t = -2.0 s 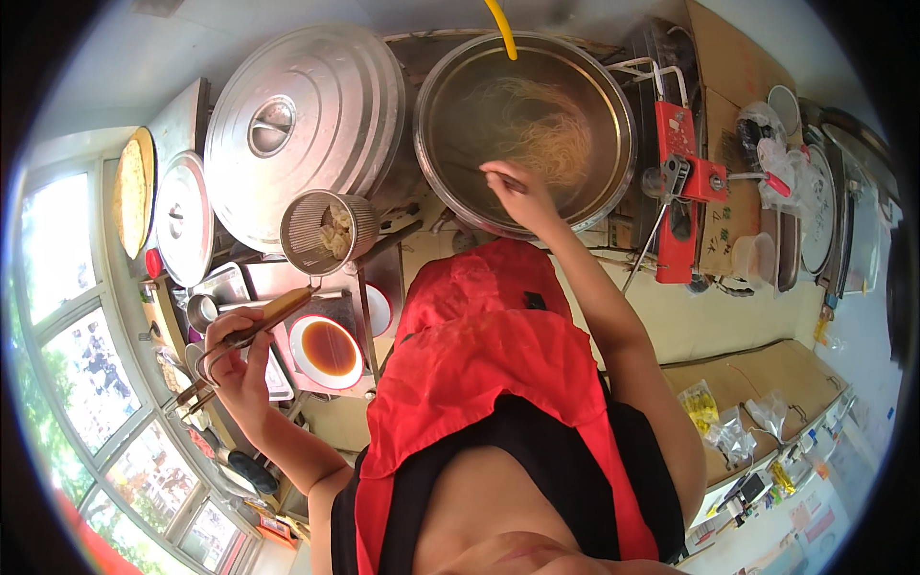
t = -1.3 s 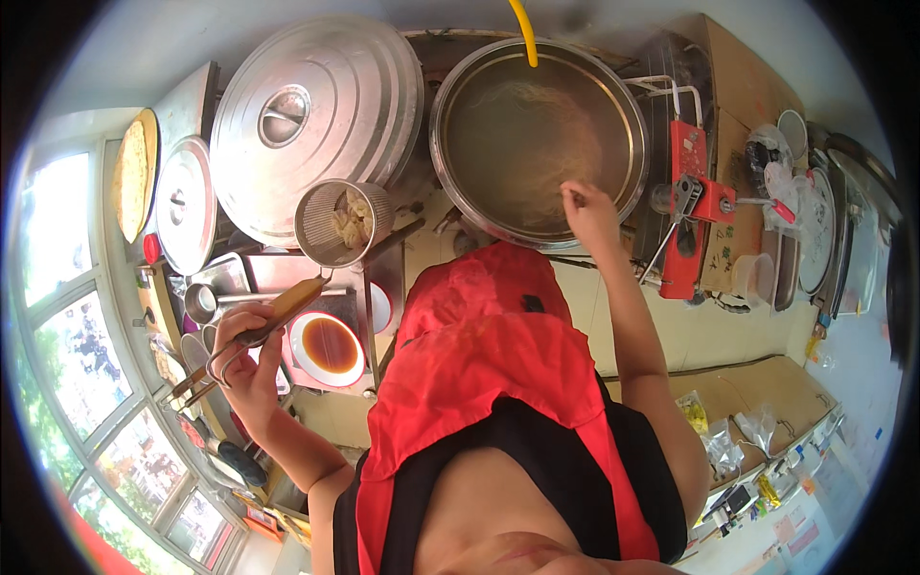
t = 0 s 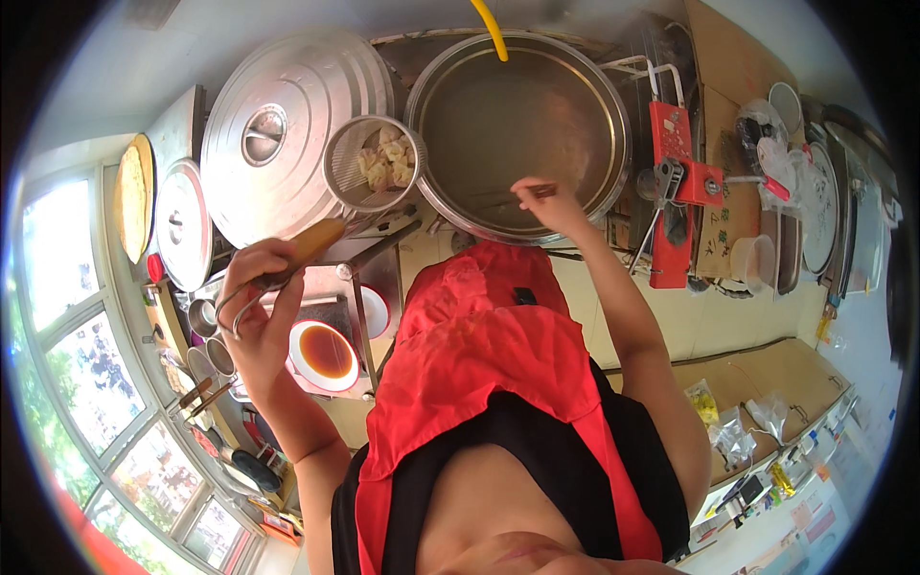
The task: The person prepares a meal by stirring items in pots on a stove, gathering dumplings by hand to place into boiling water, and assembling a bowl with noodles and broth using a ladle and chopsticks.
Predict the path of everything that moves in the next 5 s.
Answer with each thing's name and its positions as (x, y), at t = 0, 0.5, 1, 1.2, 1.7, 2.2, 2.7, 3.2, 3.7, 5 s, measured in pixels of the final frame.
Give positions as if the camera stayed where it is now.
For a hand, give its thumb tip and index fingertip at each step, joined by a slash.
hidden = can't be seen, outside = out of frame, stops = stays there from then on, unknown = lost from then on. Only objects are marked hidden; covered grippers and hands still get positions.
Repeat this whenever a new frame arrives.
small mesh strainer basket with dumplings: (371, 167) (482, 140) (468, 151) (470, 151) (474, 160) stops
pair of long dark chopsticks: (526, 194) (601, 186) (599, 208) (601, 199) (582, 196) (566, 217) (555, 261) (555, 260) (547, 184) (518, 196)
large mesh strainer basket with hooked handle: hidden (202, 366) (202, 366) (202, 366) (202, 366) (202, 366) (208, 370) (208, 454) (251, 424) (500, 106)
left hand: (299, 278)/(283, 263) (438, 159)/(434, 147) (424, 178)/(438, 164) (422, 182)/(443, 163) (421, 239)/(424, 220) (230, 400)/(228, 397) (188, 383)/(186, 381) (197, 480)/(201, 489) (214, 505)/(212, 506) (468, 110)/(469, 95)
right hand: (526, 188)/(523, 187) (612, 198)/(609, 189) (617, 215)/(610, 212) (613, 210)/(608, 206) (604, 201)/(598, 193) (587, 218)/(588, 212) (575, 278)/(578, 261) (572, 267)/(577, 255) (555, 188)/(555, 182) (514, 194)/(515, 195)

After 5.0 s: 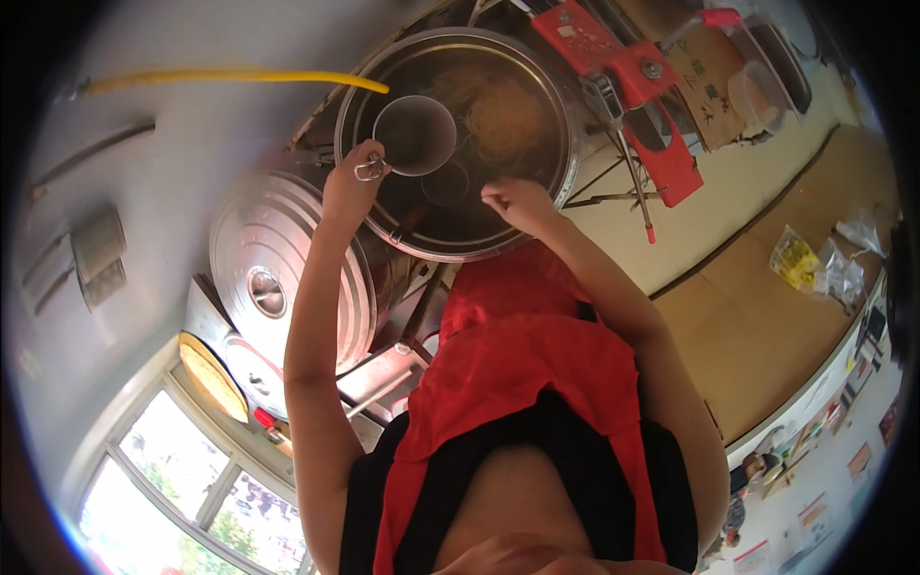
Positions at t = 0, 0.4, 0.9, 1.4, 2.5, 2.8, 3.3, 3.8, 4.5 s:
pair of long dark chopsticks: (493, 198) (530, 174) (529, 161) (511, 133) (488, 128) (539, 182) (496, 155) (523, 209) (522, 153)
large mesh strainer basket with hooked handle: (414, 137) (432, 126) (441, 106) (454, 94) (456, 94) (459, 119) (467, 122) (459, 120) (470, 113)
bunch of yellow noodles: (502, 115) (502, 115) (502, 115) (485, 102) (462, 108) (463, 118) (468, 124) (446, 120) (457, 117)
left hand: (387, 168)/(377, 156) (411, 148)/(408, 138) (437, 130)/(434, 118) (451, 105)/(442, 89) (441, 95)/(434, 82) (432, 138)/(429, 130) (446, 118)/(448, 106) (425, 126)/(429, 121) (429, 123)/(428, 119)
right hand: (488, 199)/(490, 198) (525, 178)/(525, 173) (529, 166)/(529, 157) (499, 157)/(497, 147) (484, 158)/(484, 152) (527, 205)/(532, 198) (488, 171)/(487, 168) (516, 215)/(518, 209) (507, 184)/(507, 179)

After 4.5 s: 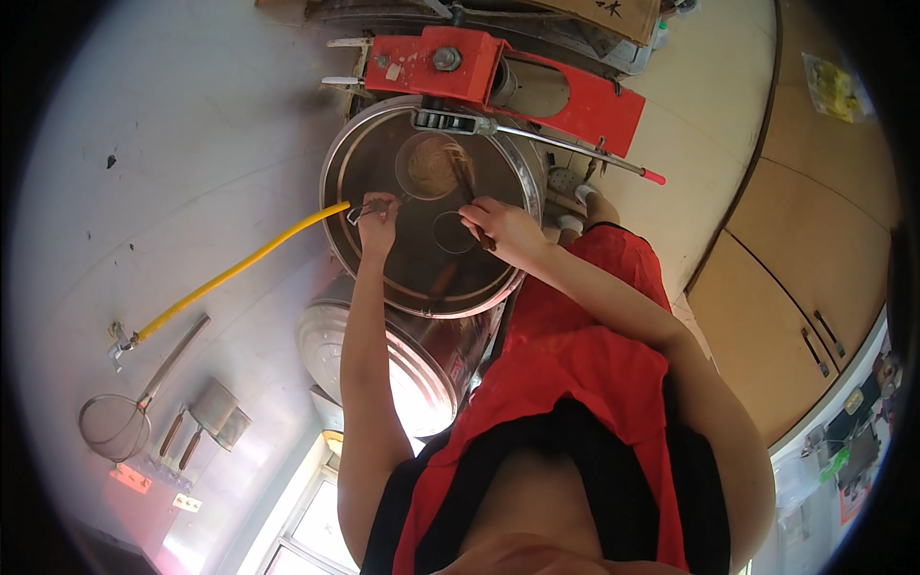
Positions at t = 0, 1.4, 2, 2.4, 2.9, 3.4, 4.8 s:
pair of long dark chopsticks: (467, 191) (478, 190) (465, 219) (515, 241) (529, 237) (517, 229) (520, 236)
large mesh strainer basket with hooked handle: (428, 167) (440, 158) (450, 163) (453, 175) (476, 148) (451, 175) (412, 197)
bunch of yellow noodles: (434, 165) (440, 162) (450, 166) (453, 175) (476, 151) (450, 174) (411, 199)
left hand: (397, 203)/(394, 200) (419, 195)/(412, 196) (427, 192)/(420, 188) (443, 186)/(438, 178) (459, 179)/(450, 173) (418, 201)/(415, 200) (358, 237)/(337, 242)
right hand: (471, 227)/(470, 222) (487, 217)/(489, 210) (463, 217)/(464, 210) (498, 242)/(497, 231) (526, 248)/(525, 240) (538, 257)/(535, 249) (546, 248)/(541, 238)

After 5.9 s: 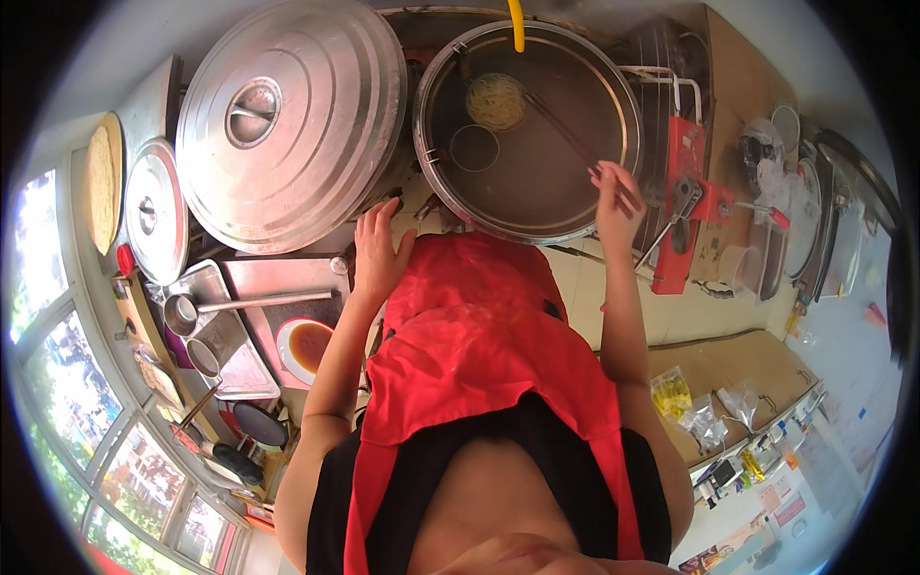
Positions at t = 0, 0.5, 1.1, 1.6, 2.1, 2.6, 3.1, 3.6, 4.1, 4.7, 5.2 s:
pair of long dark chopsticks: (578, 147) (577, 148) (384, 273) (360, 488) (392, 515) (285, 423) hidden hidden hidden hidden hidden
clear plastic takeaway bowl: (740, 269) (740, 269) (740, 269) (740, 269) (740, 269) (740, 269) (740, 269) (740, 269) (740, 269) (733, 246) (579, 458)
left hand: (410, 233)/(394, 199) (393, 284)/(370, 260) (426, 435)/(413, 435) (526, 517)/(522, 524) (544, 528)/(550, 534) (557, 529)/(563, 536) (552, 528)/(552, 533) (493, 506)/(487, 504) (488, 479)/(481, 477) (576, 448)/(572, 446) (588, 485)/(584, 487)
right hand: (608, 170)/(604, 164) (610, 166)/(605, 158) (490, 273)/(462, 243) (374, 495)/(364, 477) (400, 513)/(396, 513) (293, 425)/(290, 428) (262, 345)/(257, 348) (434, 446)/(425, 446) (658, 309)/(657, 300) (726, 262)/(730, 259) (600, 429)/(604, 427)

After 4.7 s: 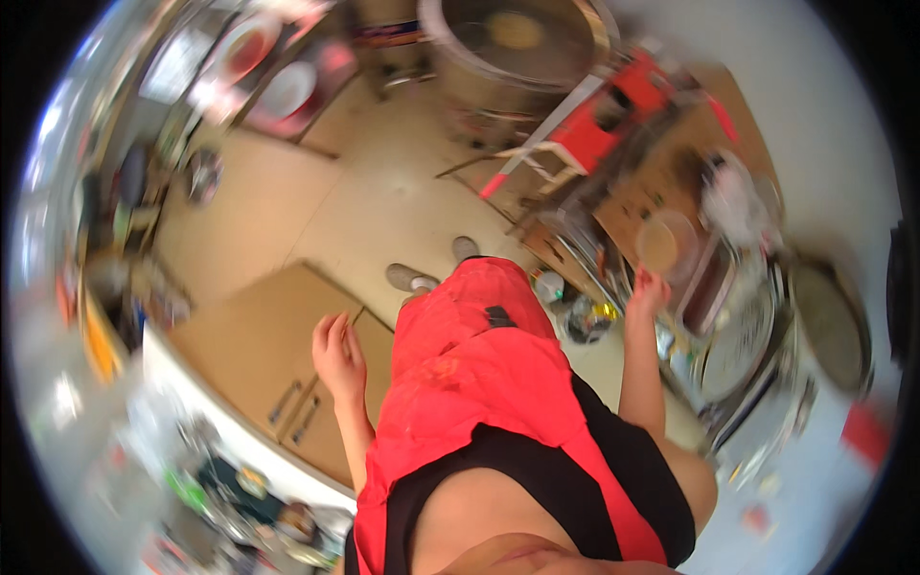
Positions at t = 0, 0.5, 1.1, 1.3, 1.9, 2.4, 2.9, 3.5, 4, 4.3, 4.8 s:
clear plastic takeaway bowl: (666, 244) (322, 333) (249, 502) (248, 480) (237, 442) (238, 446) (238, 460) (244, 475) stops
small steel sauce pot with hinged lid: (203, 441) (203, 441) (203, 441) (203, 441) (203, 441) (203, 441) (203, 441) (204, 435) (218, 428) (251, 447) (284, 475)
long metal spoon: (216, 473) (216, 473) hidden hidden hidden hidden hidden hidden (204, 462) (222, 477) (242, 542)
left hand: (348, 328)/(345, 317) (336, 426)/(328, 422) (324, 487)/(314, 489) (337, 490)/(327, 493) (421, 533)/(426, 543) (319, 480)/(312, 477) (237, 414)/(220, 426) (208, 405)/(210, 429) (234, 414)/(221, 418) (265, 433)/(248, 426) (308, 479)/(294, 473)
right hand: (650, 269)/(656, 272) (393, 271)/(401, 271) (223, 423)/(228, 419) (202, 407)/(202, 399) (196, 389)/(193, 378) (201, 385)/(198, 374) (197, 385)/(196, 374) (169, 399)/(169, 386) (178, 391)/(182, 384) (199, 398)/(200, 393) (236, 492)/(239, 488)

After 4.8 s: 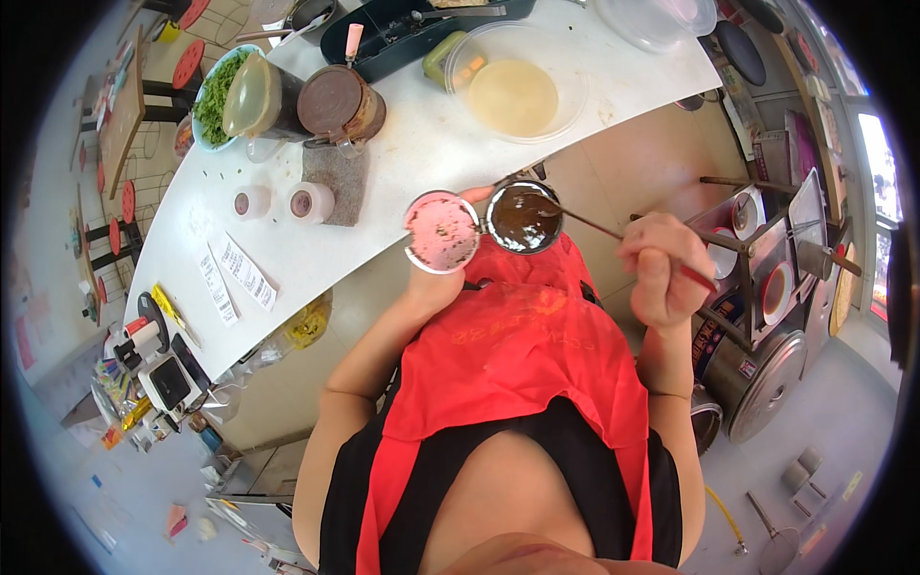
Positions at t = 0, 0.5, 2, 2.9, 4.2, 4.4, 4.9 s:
clear plastic takeaway bowl: (516, 86) (516, 86) (516, 86) (516, 86) (516, 86) (516, 86) (543, 97)
small steel sauce pot with hinged lid: (523, 217) (506, 206) (466, 116) (483, 126) (448, 154) (435, 165) (445, 134)
long metal spoon: (621, 239) (607, 239) (645, 102) (604, 130) (576, 135) (517, 161) (521, 110)
left hand: (478, 226)/(486, 194) (454, 228)/(462, 194) (410, 141)/(411, 98) (421, 151)/(431, 115) (402, 188)/(384, 144) (395, 194)/(381, 153) (390, 161)/(399, 133)
right hand: (643, 241)/(632, 235) (642, 272)/(631, 248) (690, 126)/(665, 117) (651, 123)/(629, 125) (622, 135)/(604, 125) (558, 138)/(560, 115) (611, 105)/(606, 120)

